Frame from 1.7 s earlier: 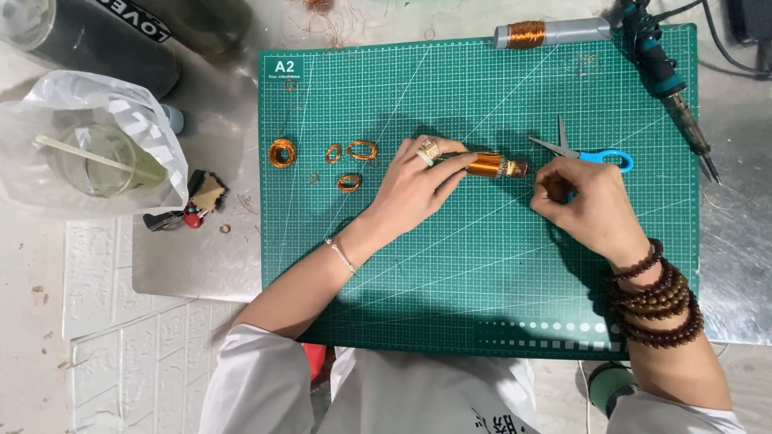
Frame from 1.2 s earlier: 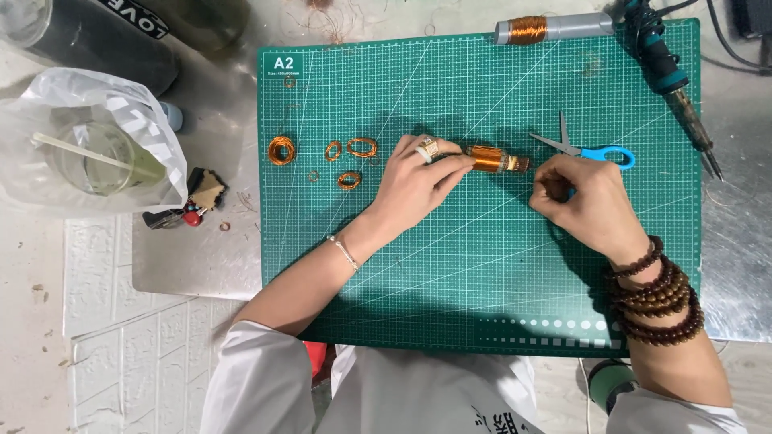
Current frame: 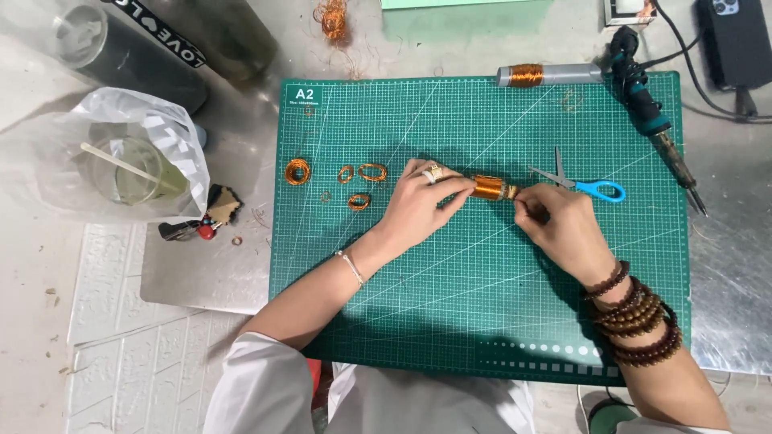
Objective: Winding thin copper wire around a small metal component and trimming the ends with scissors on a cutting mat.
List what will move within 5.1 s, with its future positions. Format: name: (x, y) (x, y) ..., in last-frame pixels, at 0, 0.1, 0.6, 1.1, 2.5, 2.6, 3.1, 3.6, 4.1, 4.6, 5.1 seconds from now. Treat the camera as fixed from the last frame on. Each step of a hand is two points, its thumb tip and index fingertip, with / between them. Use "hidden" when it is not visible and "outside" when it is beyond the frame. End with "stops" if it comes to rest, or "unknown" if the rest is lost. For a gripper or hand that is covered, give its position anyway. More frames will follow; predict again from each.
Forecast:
right hand: (517, 207)/(517, 201) (517, 203)/(518, 199) (525, 200)/(527, 199) (527, 202)/(529, 201) (517, 202)/(518, 193) (522, 207)/(518, 191) (527, 188)/(525, 184) (541, 181)/(537, 184) (524, 199)/(522, 193) (527, 194)/(526, 196) (525, 191)/(523, 200)

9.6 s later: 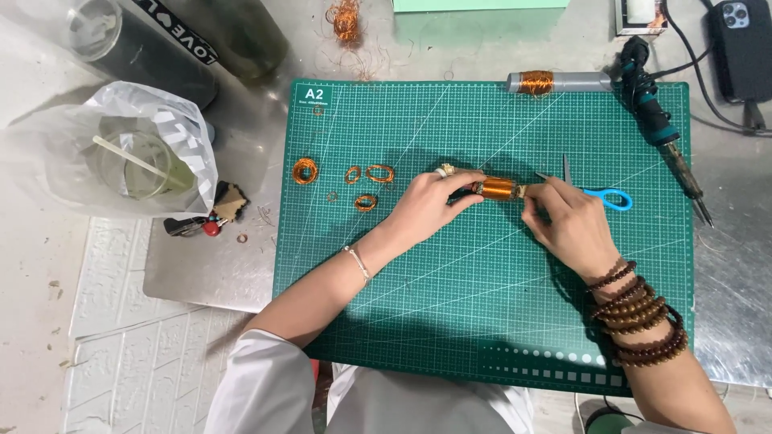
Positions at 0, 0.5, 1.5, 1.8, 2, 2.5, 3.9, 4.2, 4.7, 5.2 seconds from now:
left hand: (479, 202)/(485, 181) (480, 201)/(485, 182) (477, 198)/(483, 183) (473, 191)/(479, 187) (467, 186)/(470, 184) (404, 146)/(408, 151) (404, 188)/(394, 176) (485, 197)/(486, 170) (483, 180)/(479, 178) (475, 193)/(471, 176)
right hand: (527, 197)/(527, 197) (522, 196)/(520, 198) (525, 195)/(523, 197) (524, 193)/(522, 195) (521, 197)/(521, 194) (522, 197)/(522, 189) (540, 200)/(545, 218) (543, 194)/(540, 219) (546, 195)/(541, 218) (546, 180)/(535, 169)

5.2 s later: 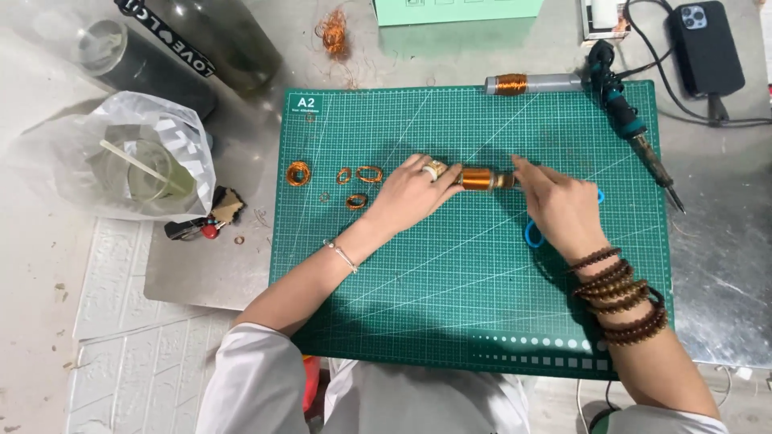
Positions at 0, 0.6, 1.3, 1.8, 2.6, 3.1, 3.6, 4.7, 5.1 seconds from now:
copper-wound motor armature: (476, 178) (487, 185) (478, 183) (475, 186) (467, 187) (472, 157) (468, 175) (461, 180) (461, 178)
left hand: (460, 188)/(456, 173) (444, 191)/(436, 202) (447, 178)/(436, 180) (428, 188)/(413, 205) (433, 183)/(426, 203) (433, 165)/(441, 149) (439, 166)/(439, 168) (437, 185)/(435, 192) (433, 187)/(430, 191)
right hand: (524, 172)/(514, 163) (538, 181)/(551, 192) (529, 196)/(541, 202) (548, 188)/(559, 210) (552, 190)/(547, 215) (529, 158)/(535, 143) (532, 175)/(547, 198) (551, 179)/(556, 204) (547, 180)/(556, 198)

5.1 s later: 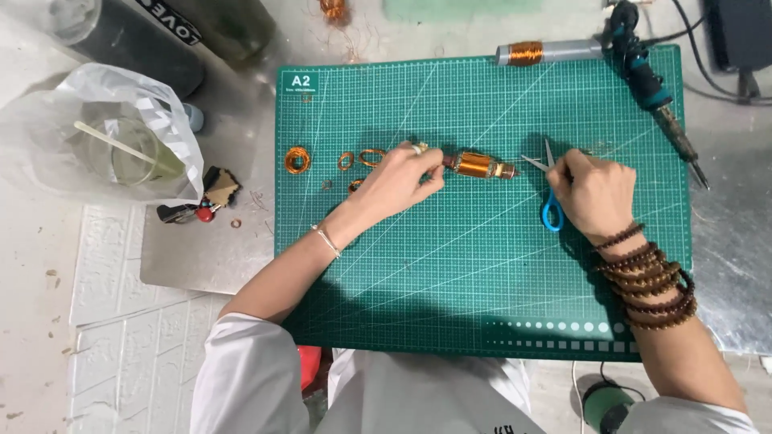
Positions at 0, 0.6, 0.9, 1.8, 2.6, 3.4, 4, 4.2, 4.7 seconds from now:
thin copper wire strand: hidden hidden hidden hidden (464, 181) (492, 178) (527, 160) (541, 166) (568, 164)
left hand: (441, 173)/(438, 177) (420, 165)/(410, 185) (385, 148)/(394, 158) (433, 181)/(425, 188) (445, 183)/(462, 168) (450, 178)/(463, 175) (450, 179)/(466, 166) (449, 179)/(466, 167) (462, 175)/(466, 163)
right hand: (560, 160)/(570, 180) (621, 148)/(636, 173) (637, 150)/(624, 173) (577, 170)/(547, 167) (476, 186)/(459, 190) (496, 184)/(494, 194) (554, 175)/(563, 186) (576, 174)/(588, 187) (621, 184)/(621, 189)

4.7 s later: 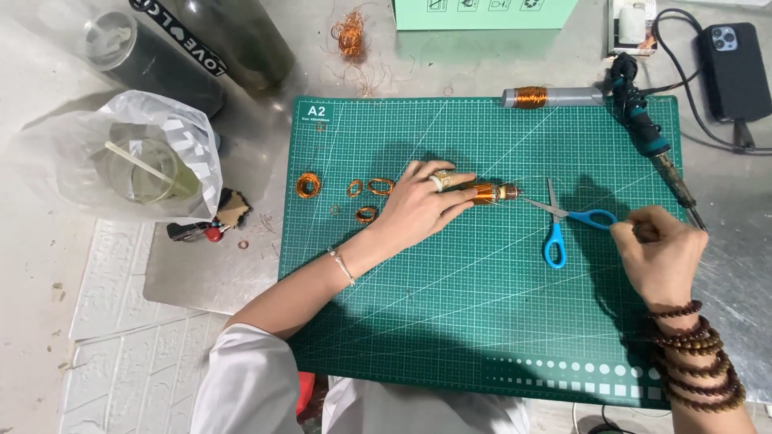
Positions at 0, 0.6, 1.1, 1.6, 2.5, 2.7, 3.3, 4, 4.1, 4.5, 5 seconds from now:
thin copper wire strand: (573, 199) (576, 200) (572, 188) (570, 184) (560, 176) (560, 175) (560, 176) (521, 222) (509, 215) (518, 182) (528, 188)
left hand: (470, 205)/(474, 193) (472, 197)/(480, 190) (471, 198)/(479, 180) (471, 195)/(479, 184) (471, 184)/(478, 175) (471, 185)/(479, 174) (470, 189)/(478, 177) (479, 197)/(489, 190) (484, 208)/(493, 201) (462, 193)/(472, 195) (461, 190)/(468, 193)
right hand: (625, 222)/(625, 227) (629, 223)/(633, 232) (629, 227)/(633, 231) (626, 228)/(631, 233) (626, 225)/(628, 231) (627, 225)/(630, 231) (636, 226)/(632, 233) (537, 226)/(522, 240) (528, 209)/(513, 222) (524, 196)/(521, 180) (532, 196)/(533, 187)

